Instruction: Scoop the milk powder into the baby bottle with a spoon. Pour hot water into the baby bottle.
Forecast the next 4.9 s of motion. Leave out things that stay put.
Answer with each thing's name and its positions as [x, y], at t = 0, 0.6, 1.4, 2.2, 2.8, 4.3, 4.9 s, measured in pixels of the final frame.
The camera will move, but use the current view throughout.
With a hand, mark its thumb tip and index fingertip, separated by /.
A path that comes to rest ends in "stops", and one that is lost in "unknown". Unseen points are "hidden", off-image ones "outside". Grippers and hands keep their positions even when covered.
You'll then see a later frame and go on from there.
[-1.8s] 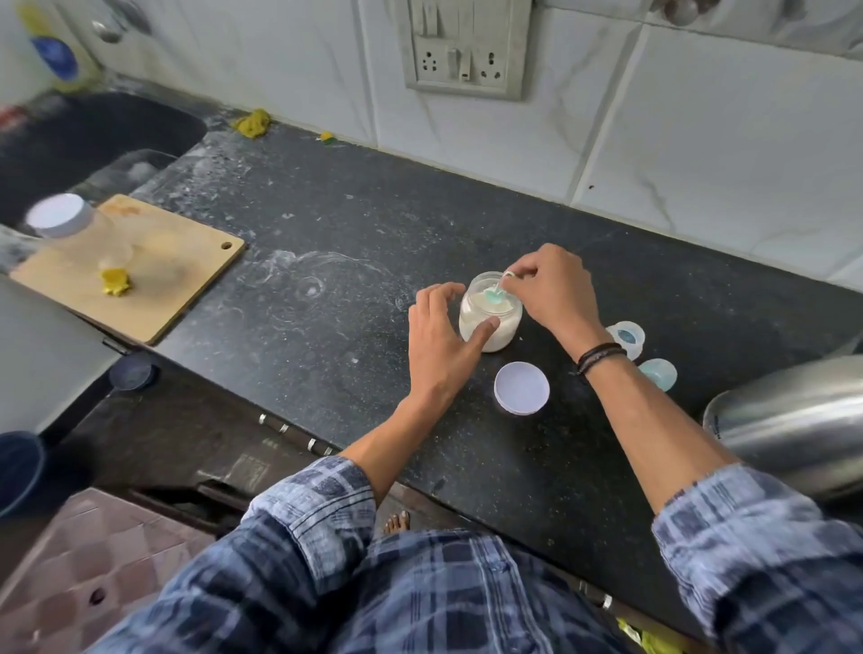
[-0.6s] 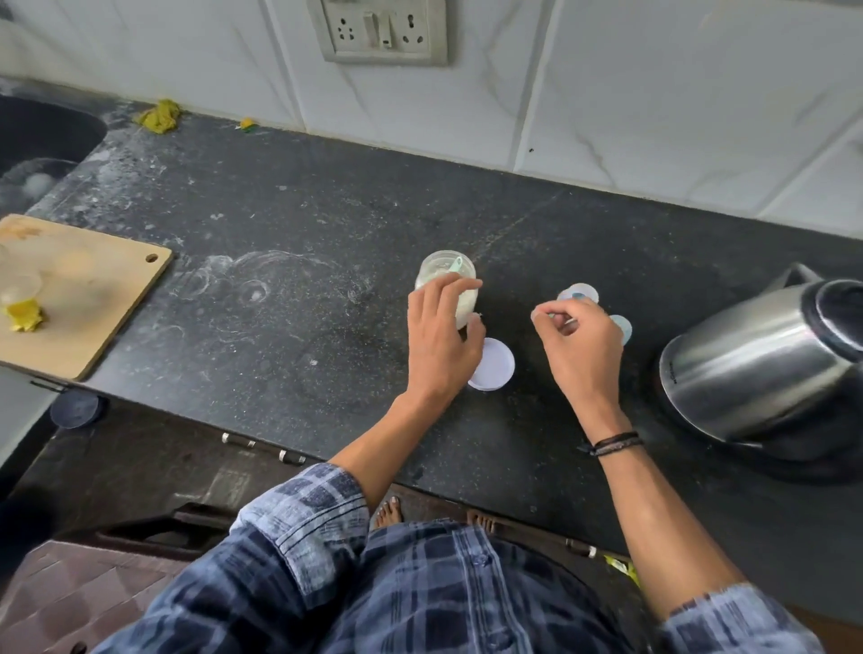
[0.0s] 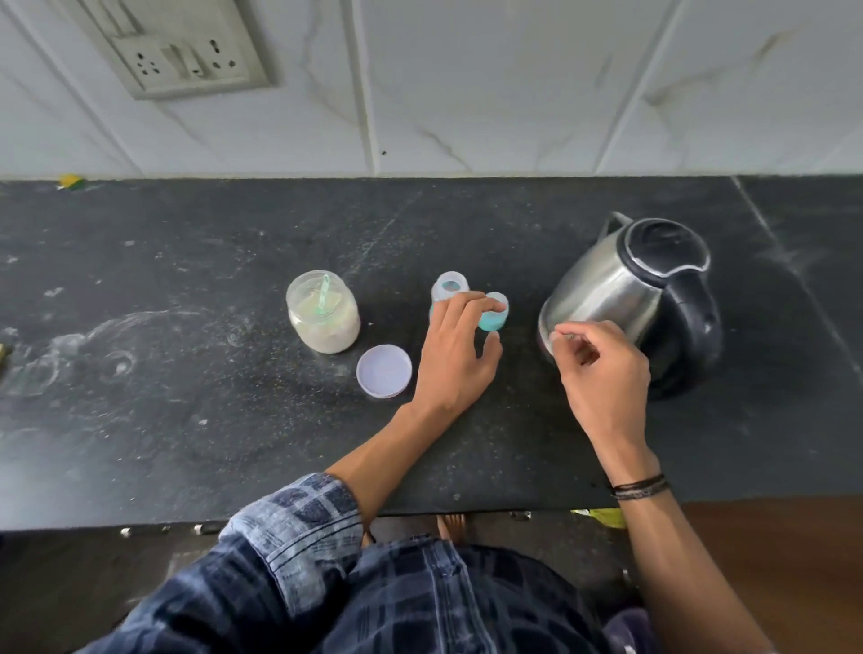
steel electric kettle with black handle: [627, 297] [627, 297] [612, 301] [573, 319] [564, 298] [568, 276] [572, 271]
left hand: [489, 336]/[493, 308] [559, 328]/[570, 301] [501, 316]/[512, 293] [458, 317]/[415, 272] [462, 310]/[443, 280] stops
right hand: [560, 335]/[559, 331] [656, 325]/[706, 310] [658, 295]/[677, 314] [597, 279]/[625, 270] [554, 243]/[580, 228] [509, 229]/[529, 211] [514, 222]/[532, 203]

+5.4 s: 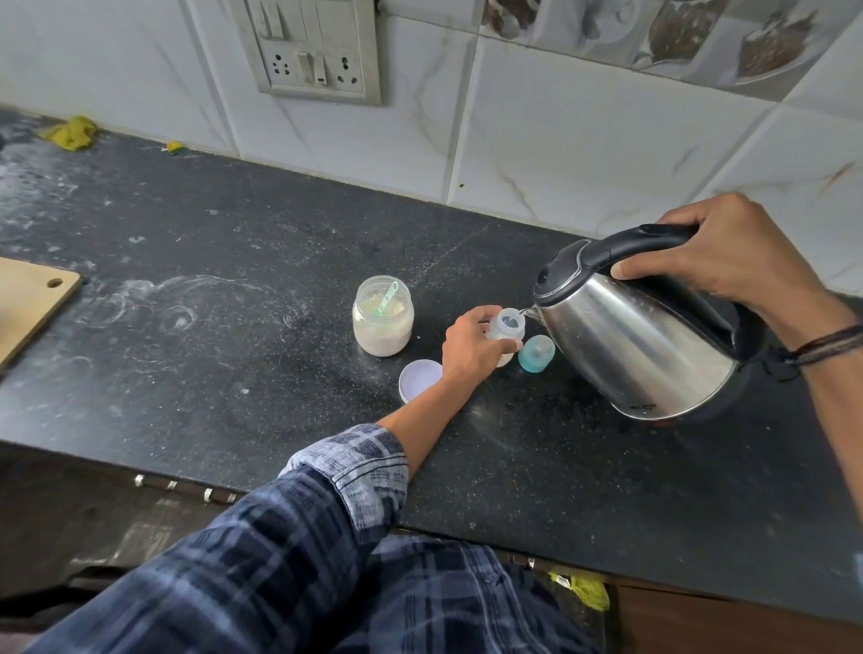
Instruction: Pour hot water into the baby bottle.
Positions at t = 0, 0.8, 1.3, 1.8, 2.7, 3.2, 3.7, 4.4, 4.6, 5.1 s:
steel electric kettle with black handle: [639, 330] [655, 325] [657, 321] [659, 319] [664, 318] [659, 320] [659, 318] [656, 324] [651, 329] [642, 327]
right hand: [610, 271]/[628, 257] [621, 259]/[649, 251] [621, 252]/[656, 247] [624, 248]/[657, 246] [624, 246]/[659, 242] [617, 252]/[650, 246] [617, 251]/[648, 244] [623, 254]/[655, 250] [622, 261]/[647, 253] [608, 263]/[632, 255]

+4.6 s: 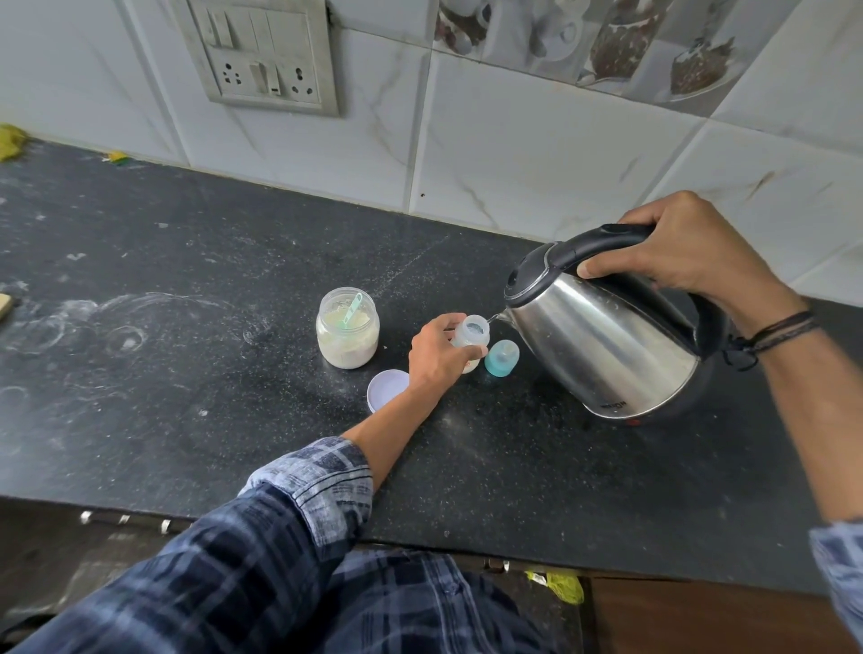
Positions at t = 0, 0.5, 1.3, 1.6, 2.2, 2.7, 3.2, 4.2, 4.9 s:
steel electric kettle with black handle: [605, 332] [597, 330] [603, 323] [597, 328] [582, 343] [587, 344] [610, 339] [641, 360] [641, 364]
right hand: [575, 268]/[598, 260] [563, 270]/[584, 263] [570, 260]/[591, 253] [570, 267]/[589, 259] [585, 284]/[610, 286] [589, 287]/[611, 286] [645, 291]/[667, 307] [684, 369]/[699, 395] [679, 383]/[687, 409]

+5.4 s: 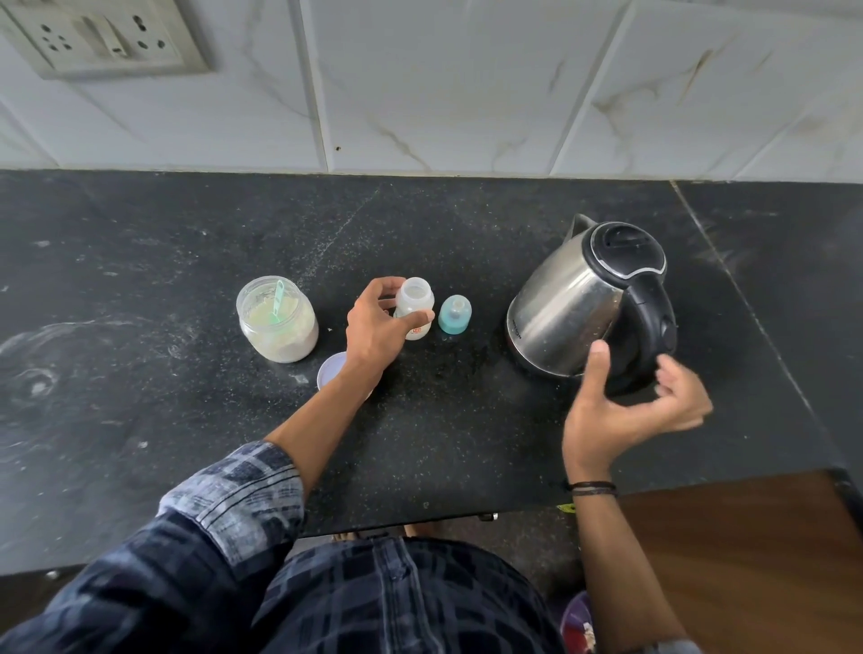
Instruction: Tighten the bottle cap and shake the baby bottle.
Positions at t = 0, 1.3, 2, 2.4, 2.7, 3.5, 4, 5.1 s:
teal bottle cap with clear cover: [454, 314] [420, 276] [418, 282] [418, 281] [417, 282] stops
right hand: [600, 345]/[652, 360] [415, 294]/[417, 250] [408, 297]/[409, 251] [416, 305]/[404, 263] [413, 302]/[405, 264] [391, 309]/[417, 258] [403, 302]/[417, 244] [414, 293]/[412, 253]

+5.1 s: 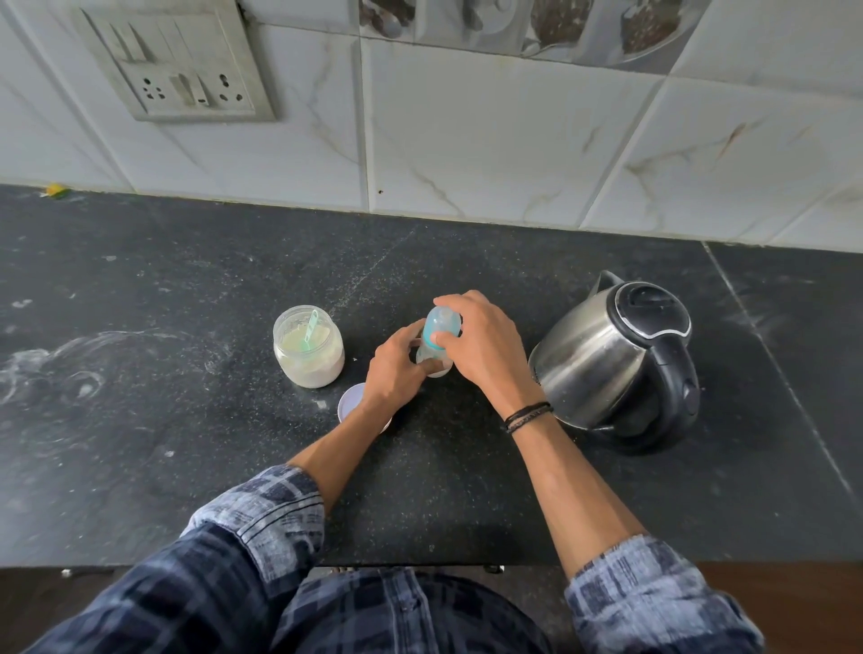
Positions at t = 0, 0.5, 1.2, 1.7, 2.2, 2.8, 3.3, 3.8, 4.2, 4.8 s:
right hand: [439, 333]/[440, 295] [437, 331]/[437, 293] [429, 341]/[442, 303] [426, 352]/[440, 301] [429, 349]/[440, 303] [425, 340]/[436, 303] [432, 343]/[434, 303] [427, 338]/[443, 305] [431, 343]/[439, 306] [430, 348]/[438, 308]

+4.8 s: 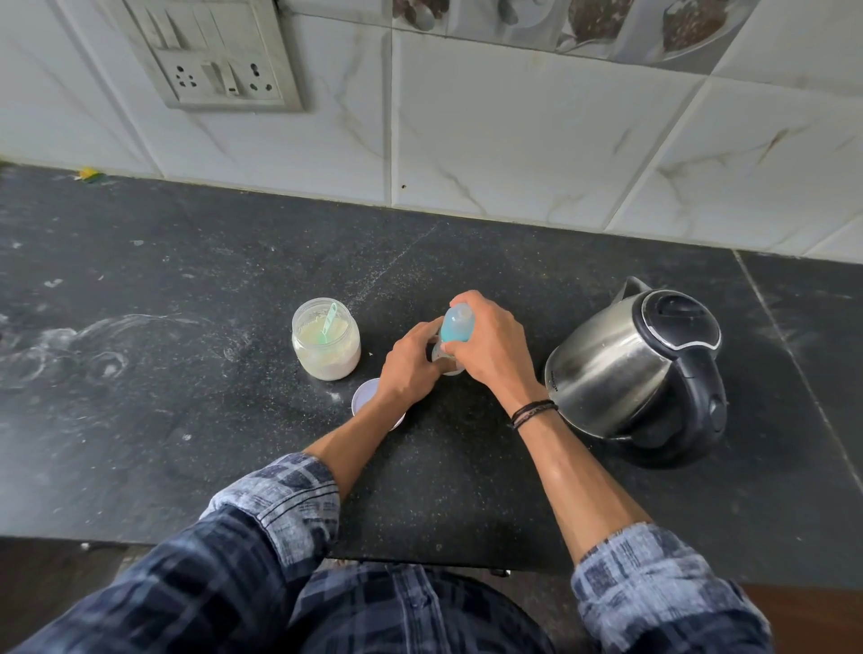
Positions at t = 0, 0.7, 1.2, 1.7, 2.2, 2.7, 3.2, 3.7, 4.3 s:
clear plastic baby bottle: [449, 353] [448, 353] [449, 352] [447, 353] [444, 353] [443, 354] [443, 354] [450, 353] [476, 312]
teal bottle cap with clear cover: [457, 324] [459, 322] [457, 322] [457, 324] [454, 323] [454, 324] [456, 323] [457, 324] [516, 277]
left hand: [456, 360]/[454, 324] [456, 361]/[454, 326] [456, 359]/[453, 324] [455, 359]/[454, 328] [452, 357]/[453, 330] [448, 356]/[450, 329] [447, 357]/[452, 330] [412, 373]/[425, 331] [402, 371]/[418, 334]
right hand: [446, 346]/[457, 306] [434, 338]/[464, 309] [447, 345]/[462, 306] [445, 348]/[458, 305] [436, 346]/[462, 296] [443, 344]/[460, 305] [434, 350]/[461, 302] [438, 363]/[478, 300] [464, 308]/[541, 256]

